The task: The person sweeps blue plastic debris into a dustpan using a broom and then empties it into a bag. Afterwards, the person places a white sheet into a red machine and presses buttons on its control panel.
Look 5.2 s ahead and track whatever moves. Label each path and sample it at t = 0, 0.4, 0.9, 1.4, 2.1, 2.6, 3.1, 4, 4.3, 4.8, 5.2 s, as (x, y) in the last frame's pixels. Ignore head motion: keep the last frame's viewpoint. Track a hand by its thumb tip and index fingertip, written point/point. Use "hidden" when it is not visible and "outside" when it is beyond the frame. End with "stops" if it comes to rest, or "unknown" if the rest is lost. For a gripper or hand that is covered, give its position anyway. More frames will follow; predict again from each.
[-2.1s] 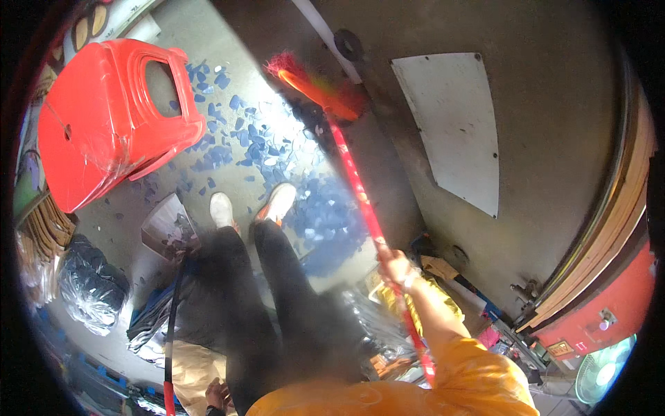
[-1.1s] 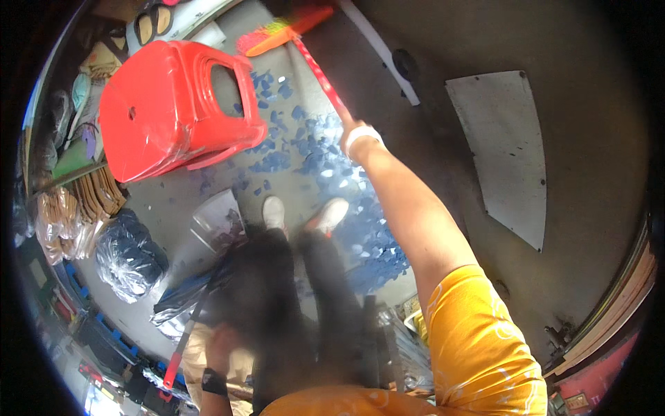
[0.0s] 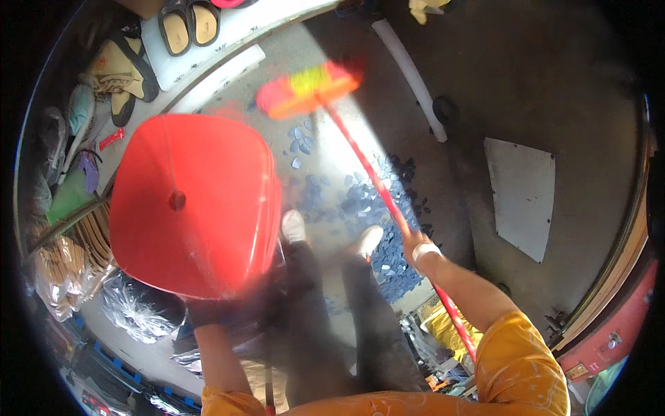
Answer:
red broom: (364, 161) (350, 167) (382, 249) (420, 237) (212, 255) (186, 249) (161, 317) (160, 326) (188, 267) (150, 255) (189, 306)
long-handled metal dustpan: (257, 260) (257, 260) (257, 260) (257, 260) (257, 260) (257, 260) (278, 257) (386, 217) (389, 203) (389, 195) (389, 195)
red plastic stool: (194, 205) (167, 266) (199, 202) (390, 46) (356, 282) stops
left hand: (172, 269)/(184, 250) (136, 330)/(143, 309) (156, 293)/(169, 268) (336, 114)/(344, 108) (329, 299)/(333, 298) (295, 369)/(290, 351) (370, 353)/(363, 347) (477, 250)/(451, 227) (479, 221)/(459, 205) (383, 231)/(377, 234) (311, 393)/(310, 376)
right hand: (411, 244)/(403, 213) (434, 259)/(420, 219) (450, 332)/(441, 309) (437, 309)/(434, 291) (344, 274)/(319, 253) (218, 230)/(197, 225) (111, 280)/(120, 289) (119, 322)/(124, 315) (163, 249)/(164, 249) (153, 258)/(156, 249) (225, 270)/(216, 255)

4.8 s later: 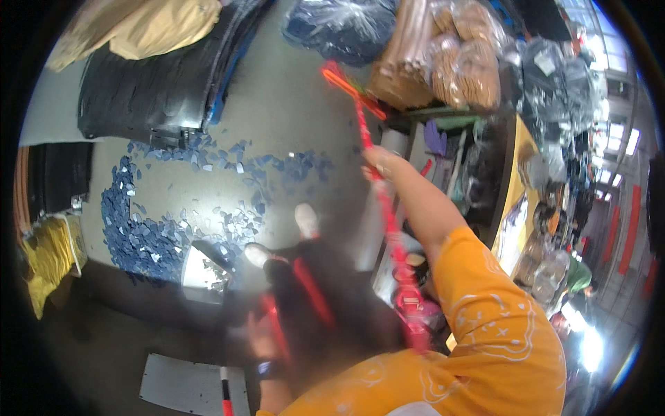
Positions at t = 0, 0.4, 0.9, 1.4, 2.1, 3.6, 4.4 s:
red broom: (369, 151) (333, 172) (301, 204) (302, 239) (189, 296) (165, 342) (127, 309)
left hand: (271, 327)/(257, 313) (290, 327)/(289, 321) (231, 386)/(233, 386) (245, 407)/(237, 408) unknown
right hand: (366, 153)/(364, 156) (301, 188)/(310, 184) (267, 219)/(276, 216) (286, 249)/(288, 249) (186, 324)/(189, 319) (182, 344)/(186, 344) (165, 288)/(168, 291)

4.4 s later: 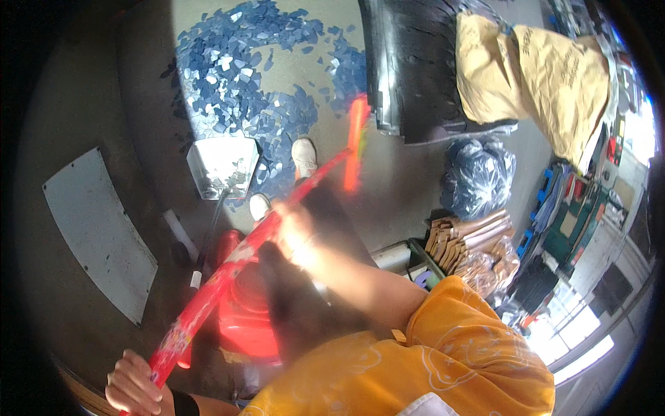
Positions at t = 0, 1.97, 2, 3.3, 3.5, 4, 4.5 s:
red broom: (291, 203) (226, 142) (226, 134) (209, 70) (242, 92) (178, 77) (221, 98)
long-handled metal dustpan: (223, 170) (223, 170) (223, 170) (223, 170) (223, 170) (223, 170) (236, 179)
left hand: (129, 399)/(137, 394) (149, 402)/(165, 402) (156, 400)/(172, 398) (377, 194)/(331, 195) (418, 263)/(395, 252) (171, 299)/(189, 283) (305, 315)/(284, 296)
right hand: (278, 193)/(274, 197) (221, 183)/(224, 192) (224, 170)/(226, 179) (243, 76)/(263, 72) (279, 100)/(299, 92) (214, 93)/(202, 69) (310, 84)/(256, 76)

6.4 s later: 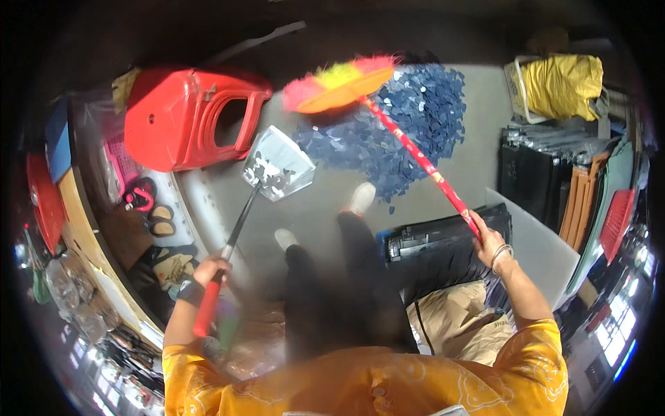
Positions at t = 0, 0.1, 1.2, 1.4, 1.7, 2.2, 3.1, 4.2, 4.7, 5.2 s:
red broom: (410, 148) (414, 147) (465, 189) (458, 198) (461, 196) (478, 155) (412, 206) (434, 195) stops
long-handled metal dustpan: (276, 166) (276, 166) (382, 131) (379, 129) (375, 127) (357, 144) (388, 134) (452, 223) outside outside
brown paper sack: (457, 322) (457, 322) (457, 322) (457, 322) (457, 322) (457, 322) (457, 322) (457, 322) (457, 322) (480, 347)
left hand: (231, 264)/(236, 255) (225, 270)/(230, 259) (367, 177)/(362, 181) (299, 219)/(302, 215) (305, 224)/(303, 222) (316, 195)/(314, 193) (309, 201)/(312, 199) unknown
right hand: (476, 241)/(470, 208) (477, 245)/(474, 212) (465, 284)/(479, 265) (446, 299)/(462, 280) (441, 290)/(454, 273) (488, 186)/(497, 173) (407, 285)/(431, 263) outside/(450, 415) unknown

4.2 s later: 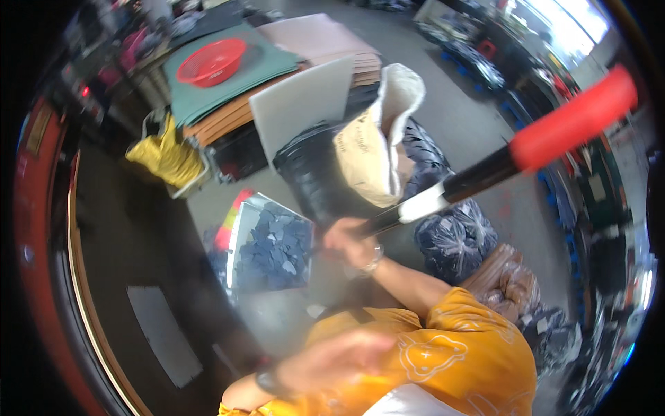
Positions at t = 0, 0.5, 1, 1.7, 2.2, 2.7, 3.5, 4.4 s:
red broom: (234, 216) (234, 216) (234, 216) (234, 216) (234, 216) (234, 216) (303, 241) (304, 246)
long-handled metal dustpan: (270, 246) (454, 96) (465, 92) (476, 101) (475, 94) (387, 246) (317, 334) (280, 283)
brown paper sack: (376, 135) (376, 135) (376, 131) (377, 138) (381, 135) (342, 161) stops
left hand: (359, 377)/(389, 339) (408, 216)/(416, 209) (436, 155)/(436, 150) (453, 180)/(454, 164) (462, 161)/(464, 146) (309, 260)/(325, 237) (344, 366)/(346, 365) (288, 320)/(291, 318)

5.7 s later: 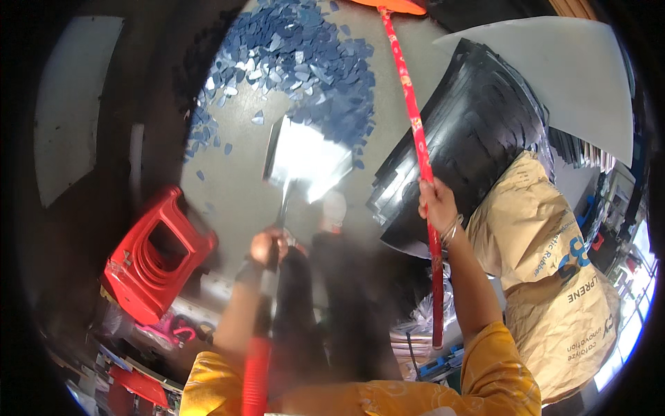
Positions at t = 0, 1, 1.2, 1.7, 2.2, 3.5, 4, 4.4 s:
red broom: (412, 109) (412, 96) (409, 92) (398, 171) (374, 3) (298, 4) (335, 46) (243, 66)
long-handled metal dustpan: (306, 158) (297, 139) (311, 108) (300, 126) (250, 123) (246, 130) (214, 211) (217, 238)
left hand: (280, 231)/(283, 234) (287, 210)/(288, 217) (296, 150)/(302, 153) (310, 164)/(316, 166) (260, 195)/(258, 201) (273, 253)/(272, 253) (266, 310)/(268, 316) (274, 317)/(276, 322)
right hand: (422, 184)/(416, 186) (415, 142)/(429, 119) (411, 138)/(424, 111) (443, 289)/(442, 240) (350, 17)/outside (291, 29)/(281, 3) (393, 86)/(340, 42) (246, 109)/(215, 89)

